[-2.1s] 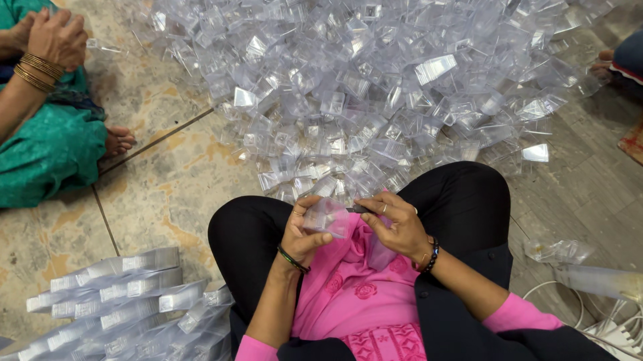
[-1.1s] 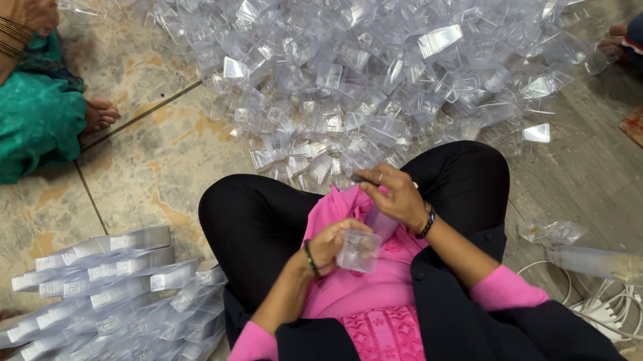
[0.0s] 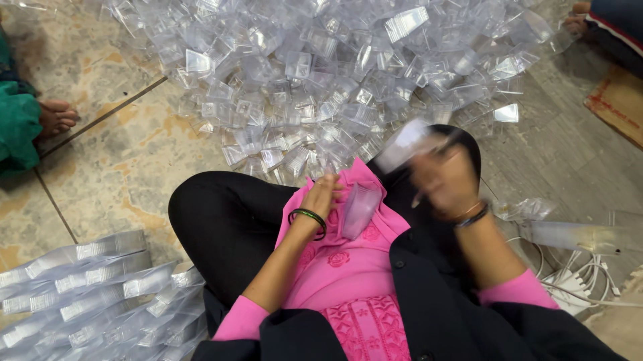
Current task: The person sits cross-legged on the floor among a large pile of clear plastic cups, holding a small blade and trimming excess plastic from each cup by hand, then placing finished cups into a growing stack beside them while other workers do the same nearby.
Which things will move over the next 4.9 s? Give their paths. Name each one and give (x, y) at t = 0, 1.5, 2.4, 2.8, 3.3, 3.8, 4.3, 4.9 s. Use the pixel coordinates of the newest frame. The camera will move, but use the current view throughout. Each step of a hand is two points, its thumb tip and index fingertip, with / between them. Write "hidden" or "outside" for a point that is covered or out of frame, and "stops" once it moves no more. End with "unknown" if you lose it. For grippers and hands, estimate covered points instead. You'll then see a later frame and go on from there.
small dark trimming blade: (434, 165) (371, 162) (305, 140) (287, 132) (365, 136) (373, 161) (360, 177) (380, 94)
stack of nested clear cups: (359, 211) (314, 223) (122, 241) (129, 236) stops
stack of nested clear cups: hidden hidden hidden hidden hidden (318, 154) (327, 188) (305, 169)
left hand: (331, 176)/(340, 179) (285, 193)/(313, 180) (168, 234)/(153, 231) (259, 168)/(239, 173) (277, 135)/(260, 133) (328, 162)/(319, 133) (330, 180)/(327, 159) (295, 141)/(309, 147)
right hand: (419, 153)/(421, 151) (357, 160)/(348, 157) (302, 149)/(308, 142) (278, 144)/(279, 134) (347, 146)/(343, 140) (351, 179)/(339, 152) (345, 188)/(338, 180) (361, 101)/(362, 102)

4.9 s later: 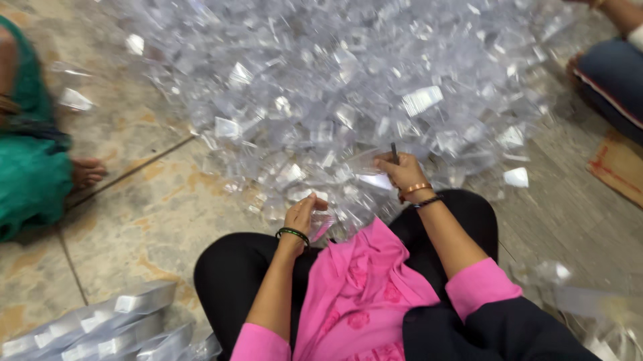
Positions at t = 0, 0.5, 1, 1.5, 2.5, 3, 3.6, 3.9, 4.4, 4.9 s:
small dark trimming blade: (394, 154) (383, 206) (388, 248) (371, 276) (377, 249) (387, 212) (353, 184) (316, 175) (364, 191) (318, 180)
stack of nested clear cups: (320, 225) (357, 228) (355, 231) (338, 251) (333, 270) (298, 251) (320, 231) (278, 202) (333, 219) (279, 188)
left hand: (312, 197)/(325, 202) (360, 237)/(353, 214) (357, 248)/(347, 216) (350, 267)/(335, 226) (322, 275)/(331, 239) (273, 233)/(301, 225) (320, 209)/(323, 206) (275, 192)/(279, 193) (337, 208)/(336, 207) (277, 184)/(281, 182)
right hand: (376, 160)/(376, 161) (364, 220)/(357, 197) (368, 250)/(363, 237) (364, 281)/(348, 253) (355, 255)/(356, 263) (373, 219)/(379, 208) (339, 192)/(337, 187) (313, 183)/(307, 176) (350, 196)/(344, 196) (318, 188)/(319, 169)

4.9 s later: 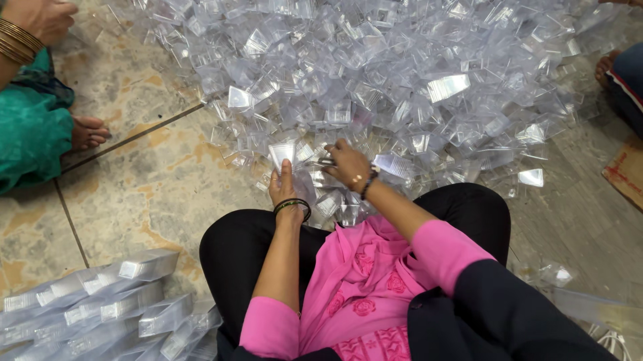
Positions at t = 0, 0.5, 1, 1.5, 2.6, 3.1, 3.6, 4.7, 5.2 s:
small dark trimming blade: (327, 161) (408, 148) (381, 167) (390, 196) (358, 157) (344, 171) (407, 201) (381, 185) (373, 192)
stack of nested clear cups: (286, 165) (335, 212) (347, 208) (350, 202) (261, 174) (286, 184) (342, 252) (312, 248) (269, 276)
left hand: (285, 162)/(288, 160) (346, 189)/(346, 189) (347, 201)/(350, 193) (356, 221)/(343, 191) (224, 166)/(246, 152) (253, 161)/(273, 160) (329, 205)/(357, 216) (285, 219)/(305, 210) (230, 245)/(257, 235)
right hand: (326, 170)/(328, 149) (389, 158)/(392, 156) (362, 176)/(362, 169) (370, 206)/(365, 198) (355, 160)/(349, 154) (334, 171)/(327, 170) (382, 206)/(386, 196) (364, 191)/(362, 182) (288, 169)/(284, 167)

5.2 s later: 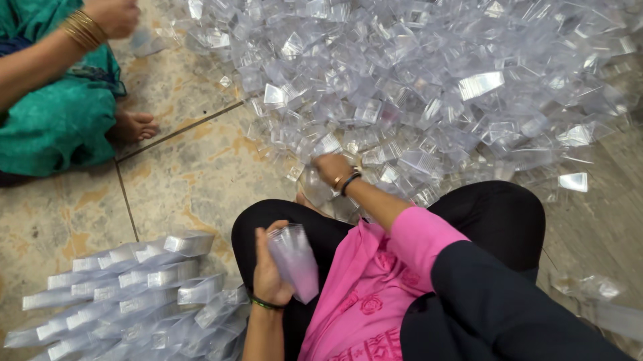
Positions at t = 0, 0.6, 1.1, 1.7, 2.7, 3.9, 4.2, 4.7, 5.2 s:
small dark trimming blade: (399, 189) (389, 196) (289, 180) (381, 200) (393, 238) (434, 224) (404, 265) (412, 222) (409, 285)
stack of nested clear cups: (294, 263) (359, 248) (249, 261) (323, 231) (369, 275) (397, 299) (415, 325) (417, 326) (396, 322)
left hand: (260, 231)/(285, 224) (360, 225)/(363, 217) (247, 242)/(260, 228) (344, 220)/(326, 203) (294, 209)/(320, 185) (331, 255)/(333, 204) (360, 276)/(337, 216) (378, 304)/(372, 242) (352, 287)/(373, 263)
right hand: (317, 166)/(313, 164) (368, 207)/(363, 203) (295, 185)/(289, 179) (361, 213)/(354, 209) (375, 255)/(367, 227) (433, 235)/(429, 214) (409, 273)/(403, 256) (410, 229)/(407, 212) (418, 293)/(406, 280)

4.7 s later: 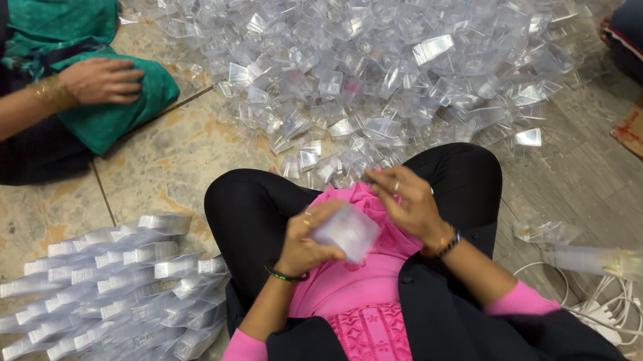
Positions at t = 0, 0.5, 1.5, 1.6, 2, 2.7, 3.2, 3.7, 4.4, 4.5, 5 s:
small dark trimming blade: (374, 180) (375, 240) (377, 209) (380, 226) (361, 226) (398, 187) (380, 169) (302, 167) (385, 161) (373, 170) (371, 170)
stack of nested clear cups: (347, 233) (340, 243) (343, 237) (344, 241) (365, 268) (263, 191) (161, 208) (167, 205) stops
clear plastic cup: hidden hidden hidden hidden hidden hidden hidden hidden (313, 160) (317, 163) (324, 169)
left hand: (347, 260)/(340, 204) (322, 247)/(346, 229) (315, 240)/(345, 231) (319, 245)/(344, 236) (344, 279)/(366, 264) (240, 181)/(270, 172) (198, 206)/(189, 202) (303, 192)/(291, 184) (316, 155)/(304, 148) (322, 160)/(307, 155) (335, 173)/(318, 160)
right hand: (373, 188)/(368, 171) (384, 248)/(371, 234) (383, 222)/(369, 208) (389, 236)/(374, 218) (367, 232)/(355, 220) (399, 169)/(384, 169) (372, 177)/(372, 176) (306, 184)/(295, 161) (373, 148)/(370, 149) (365, 149)/(361, 152) (360, 161)/(345, 157)

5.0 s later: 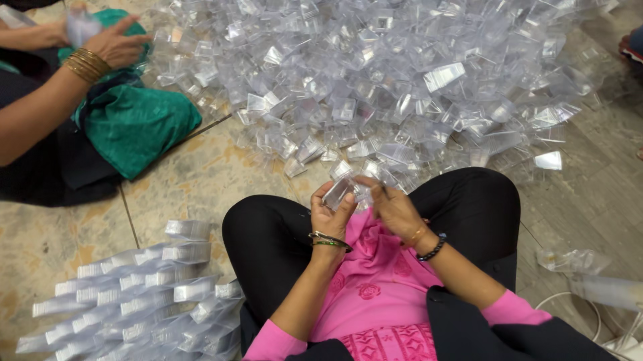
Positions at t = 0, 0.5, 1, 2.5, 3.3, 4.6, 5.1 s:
small dark trimming blade: (385, 195) (386, 205) (386, 213) (398, 212) (388, 229) (390, 217) (383, 227)
clear plastic cup: (338, 194) (348, 198) (351, 208) (364, 208) (353, 221) (356, 219) (348, 223)
left hand: (349, 198)/(332, 184) (331, 206)/(341, 181) (333, 193)/(355, 195) (338, 219)/(321, 214) (361, 237)/(352, 211) (362, 236)/(354, 215) (357, 237)/(349, 214)
right hand: (374, 187)/(359, 181) (365, 212)/(359, 208) (366, 216)/(359, 203) (377, 219)/(369, 214) (372, 233)/(367, 226) (374, 227)/(364, 224) (368, 233)/(362, 226)

